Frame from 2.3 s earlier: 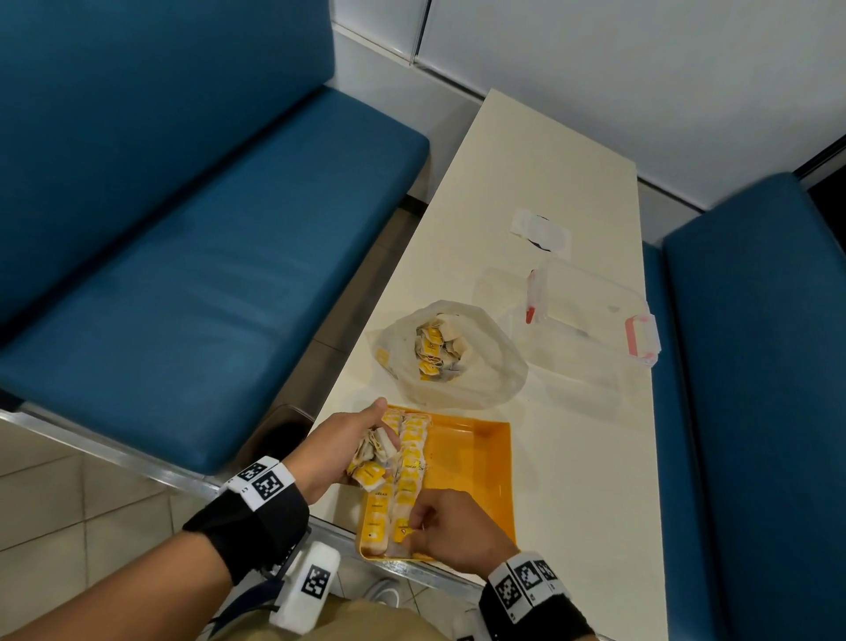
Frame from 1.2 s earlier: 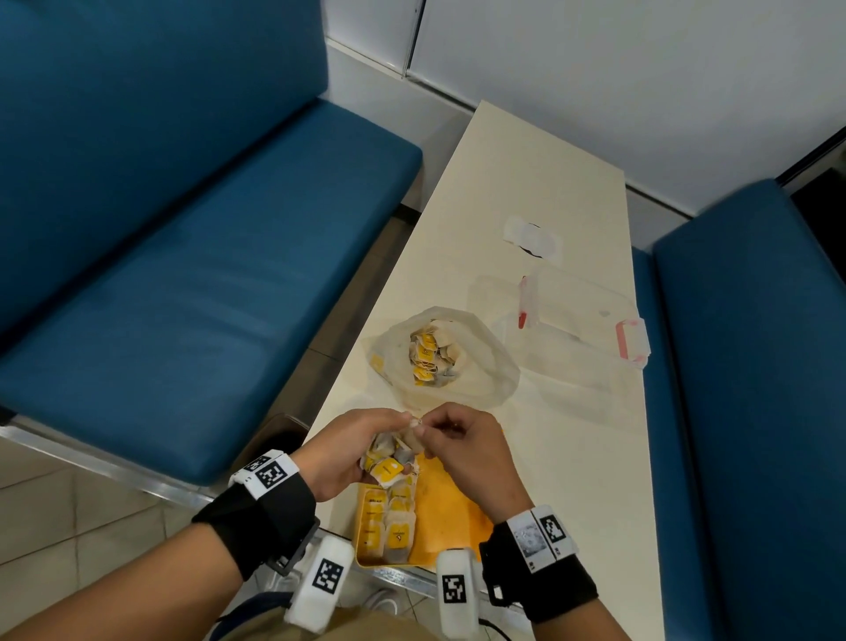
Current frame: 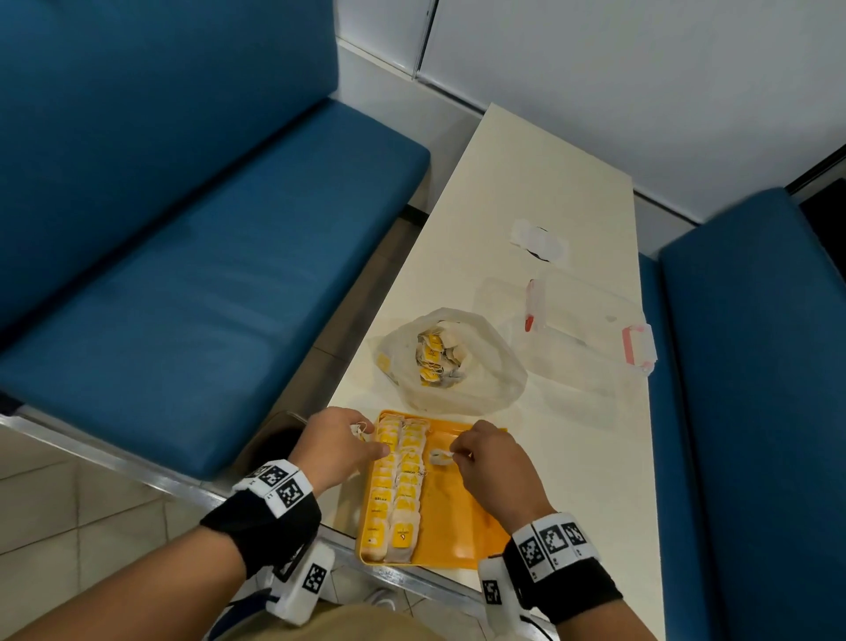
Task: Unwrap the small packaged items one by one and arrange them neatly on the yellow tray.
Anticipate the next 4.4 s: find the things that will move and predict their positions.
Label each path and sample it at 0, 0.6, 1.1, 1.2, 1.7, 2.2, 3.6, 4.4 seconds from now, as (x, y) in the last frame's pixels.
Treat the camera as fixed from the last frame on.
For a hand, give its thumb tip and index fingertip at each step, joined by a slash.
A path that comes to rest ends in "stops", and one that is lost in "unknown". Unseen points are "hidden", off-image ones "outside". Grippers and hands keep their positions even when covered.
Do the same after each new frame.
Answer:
small bunch of tea bags: (361, 432) (333, 440) (332, 441) (332, 442) (345, 446) (374, 445) (382, 442) (350, 413)
yellow-tagged tea bag: (442, 457) (413, 443) (410, 442) (408, 442) (410, 440) hidden hidden (416, 443)
yellow-tagged tea bag: hidden hidden hidden hidden hidden (388, 457) (416, 450) (427, 470)
left hand: (390, 445)/(373, 430) (362, 454)/(348, 435) (360, 454)/(348, 435) (361, 455)/(348, 435) (361, 394)/(373, 427) (390, 410)/(402, 419) (412, 460)/(418, 431) (375, 415)/(375, 398)
right hand: (456, 448)/(449, 446) (427, 433)/(427, 435) (424, 426)/(429, 428) (423, 428)/(429, 430) (419, 442)/(420, 435) (382, 454)/(398, 436) (433, 451)/(412, 429) (439, 470)/(436, 469)

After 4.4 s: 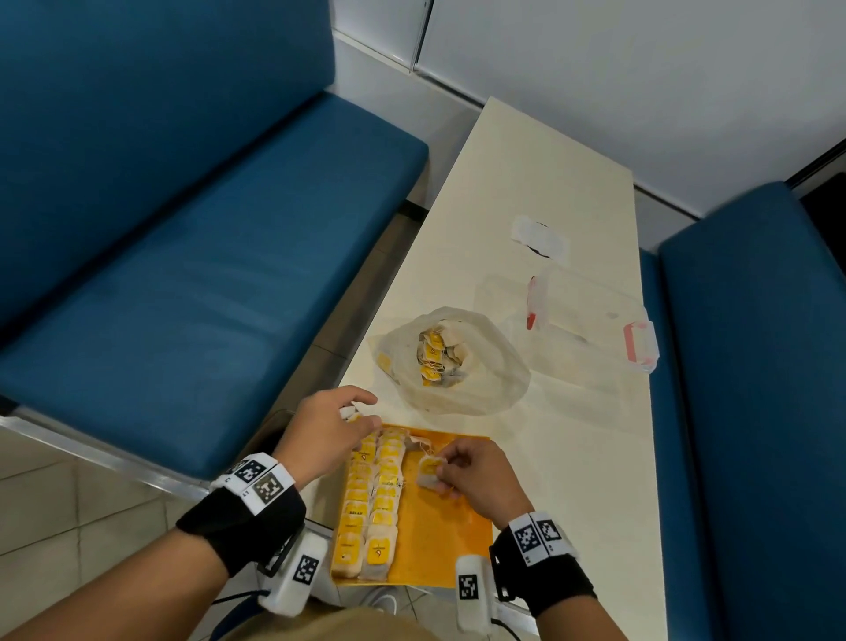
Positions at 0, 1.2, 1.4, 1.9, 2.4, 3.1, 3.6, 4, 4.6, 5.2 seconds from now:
small bunch of tea bags: (352, 414) (345, 409) (357, 415) (387, 422) (378, 446) (387, 426) (373, 425) (363, 425) (350, 424) (342, 419)
yellow-tagged tea bag: (430, 470) (418, 443) (420, 444) (420, 444) (420, 444) (420, 444) (420, 444) (420, 444) (420, 444) hidden
yellow-tagged tea bag: hidden hidden hidden (413, 418) (419, 428) (427, 426) (450, 434) (422, 464) (418, 461) (417, 454)
left hand: (377, 416)/(377, 399) (373, 409)/(369, 402) (368, 369)/(387, 394) (415, 421)/(420, 406) (412, 425)/(420, 411) (427, 435)/(424, 439) (392, 410)/(397, 407) (373, 425)/(371, 406) (370, 426)/(370, 413) (373, 419)/(367, 410)
right hand: (442, 470)/(439, 469) (429, 453)/(432, 445) (449, 439)/(447, 428) (409, 418)/(420, 406) (434, 439)/(424, 401) (433, 427)/(436, 424) (456, 435)/(456, 435) (430, 462)/(433, 461) (426, 461)/(426, 460) (428, 452)/(429, 458)

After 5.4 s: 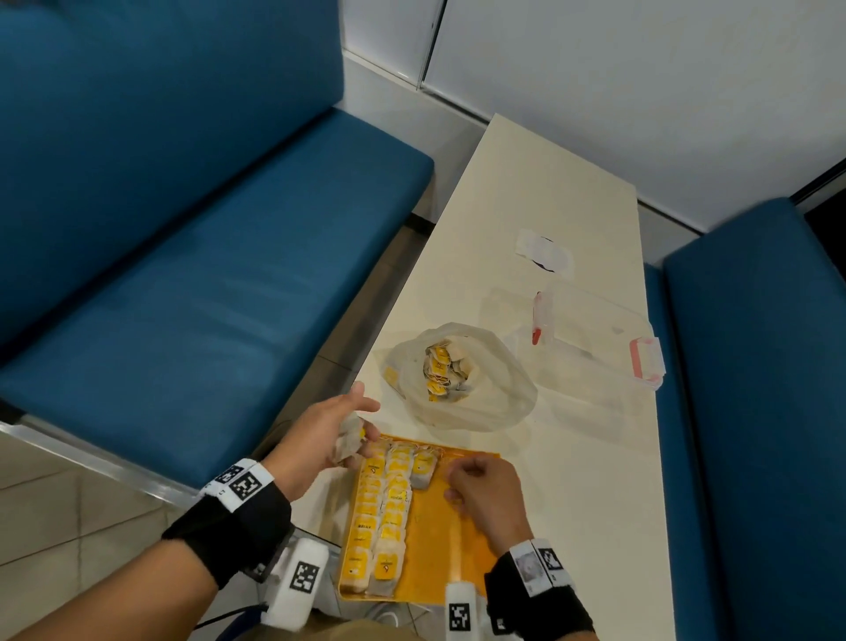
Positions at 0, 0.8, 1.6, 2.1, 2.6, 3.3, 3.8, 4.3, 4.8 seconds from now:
small bunch of tea bags: (349, 437) (392, 465) (399, 449) (400, 440) (397, 440) hidden hidden (356, 433) (355, 432)
yellow-tagged tea bag: hidden hidden (418, 455) (426, 442) (448, 431) (437, 448) (445, 461) (425, 484) (420, 477)
left hand: (362, 385)/(379, 409) (409, 411)/(428, 433) (412, 437)/(424, 432) (412, 428)/(423, 424) (407, 427)/(416, 421) (441, 455)/(434, 454) (405, 429)/(407, 428) (377, 436)/(376, 429) (377, 438)/(376, 427)
right hand: (454, 470)/(450, 471) (406, 454)/(409, 455) (425, 445)/(429, 436) (419, 445)/(427, 433) (451, 429)/(459, 432) (443, 446)/(446, 442) (451, 464)/(452, 467) (431, 484)/(432, 485) (426, 475)/(430, 473)

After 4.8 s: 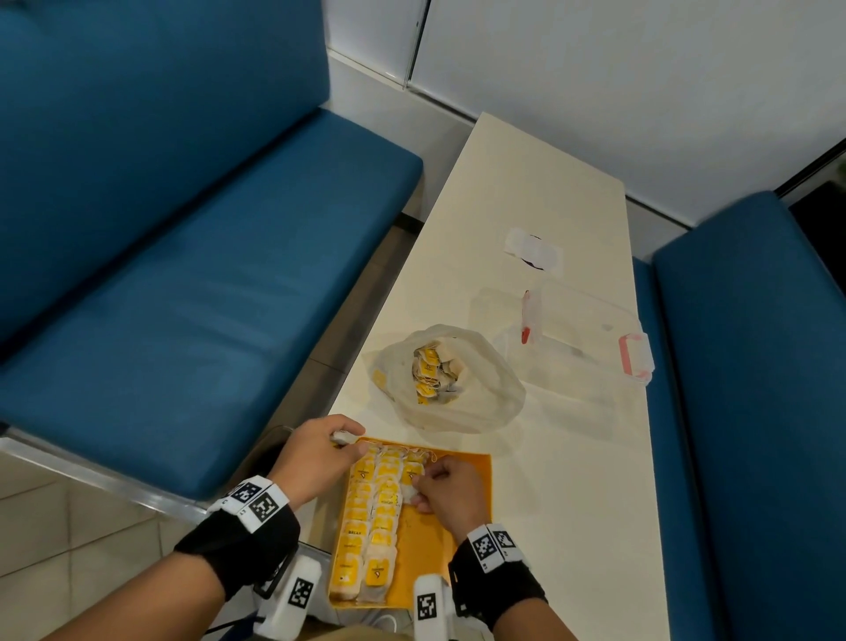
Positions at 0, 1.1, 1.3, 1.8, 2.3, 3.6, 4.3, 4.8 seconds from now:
small bunch of tea bags: (344, 437) (381, 446) hidden hidden hidden hidden hidden hidden
yellow-tagged tea bag: hidden hidden (388, 454) (390, 457) (412, 456) (427, 460) (412, 503) (409, 495)
yellow-tagged tea bag: hidden hidden hidden (378, 446) (369, 468) (379, 445) (344, 438) (344, 440)
left hand: (366, 442)/(365, 432) (380, 422)/(398, 420) (379, 425)/(403, 425) (375, 425)/(399, 423) (395, 443)/(402, 442) (410, 452)/(407, 450) (364, 444)/(365, 433) (365, 446)/(364, 432)
right hand: (416, 478)/(421, 476) (388, 446)/(391, 441) (379, 467)/(379, 439) (376, 473)/(389, 447) (409, 451)/(415, 449) (436, 458)/(442, 457) (417, 501)/(423, 495) (416, 483)/(421, 479)

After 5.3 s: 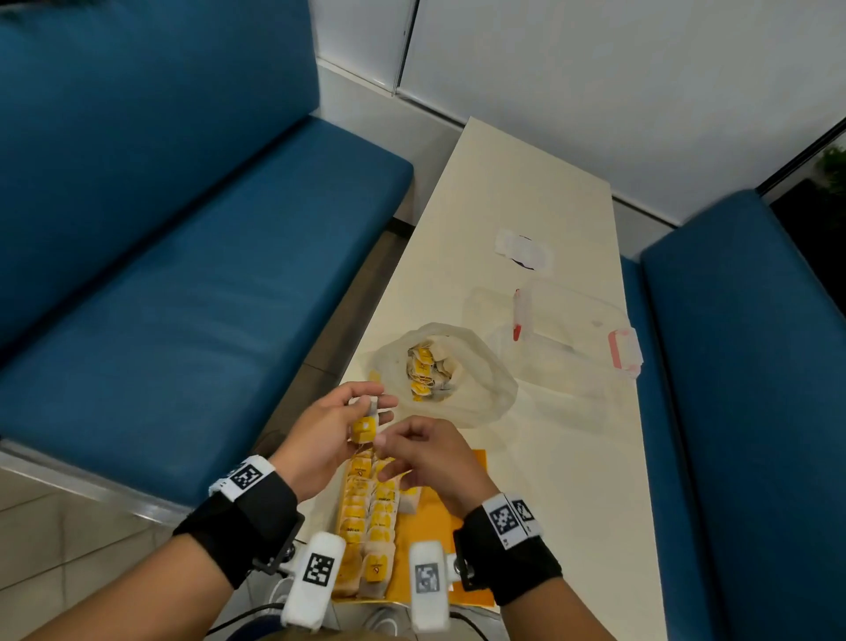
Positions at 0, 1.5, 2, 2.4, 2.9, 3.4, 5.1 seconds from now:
yellow-tagged tea bag: (364, 423) (408, 435) (418, 457) (410, 512) stops
left hand: (365, 398)/(384, 390) (420, 439)/(412, 449) (405, 435)/(397, 421) (361, 452)/(362, 430) (362, 452)/(361, 429) (416, 371)/(428, 357) (453, 374)/(448, 381)
right hand: (376, 437)/(381, 443) (416, 433)/(417, 424) (429, 450)/(430, 456) (416, 508)/(419, 505) (411, 499)/(421, 491) (496, 376)/(497, 376) (504, 361)/(501, 363)

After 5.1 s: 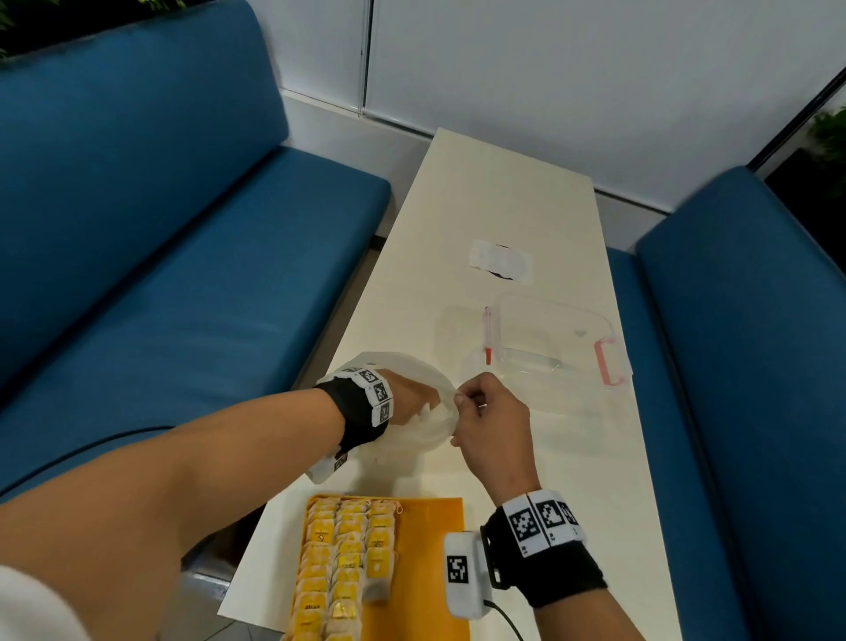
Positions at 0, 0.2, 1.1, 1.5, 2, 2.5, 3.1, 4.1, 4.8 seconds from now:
large bunch of tea bags: hidden (428, 395) (394, 387) (362, 407) (332, 439) (313, 448) (296, 472) (308, 505) (299, 485)
yellow-tagged tea bag: hidden hidden (393, 437) (388, 457) (358, 474) (357, 463) (391, 507) (375, 597) (362, 576)
left hand: (419, 411)/(416, 419) (412, 393)/(442, 393) (417, 371)/(422, 342) (372, 390)/(382, 367) (333, 414)/(351, 403) (333, 446)/(341, 407) (321, 466)/(322, 439) (327, 498)/(327, 469) (314, 469)/(316, 447)
right hand: (463, 397)/(457, 401) (477, 389)/(472, 396) (404, 429)/(402, 385) (389, 455)/(391, 442) (369, 464)/(376, 463) (372, 451)/(358, 437) (402, 503)/(407, 500) (384, 587)/(389, 571) (352, 503)/(365, 508)

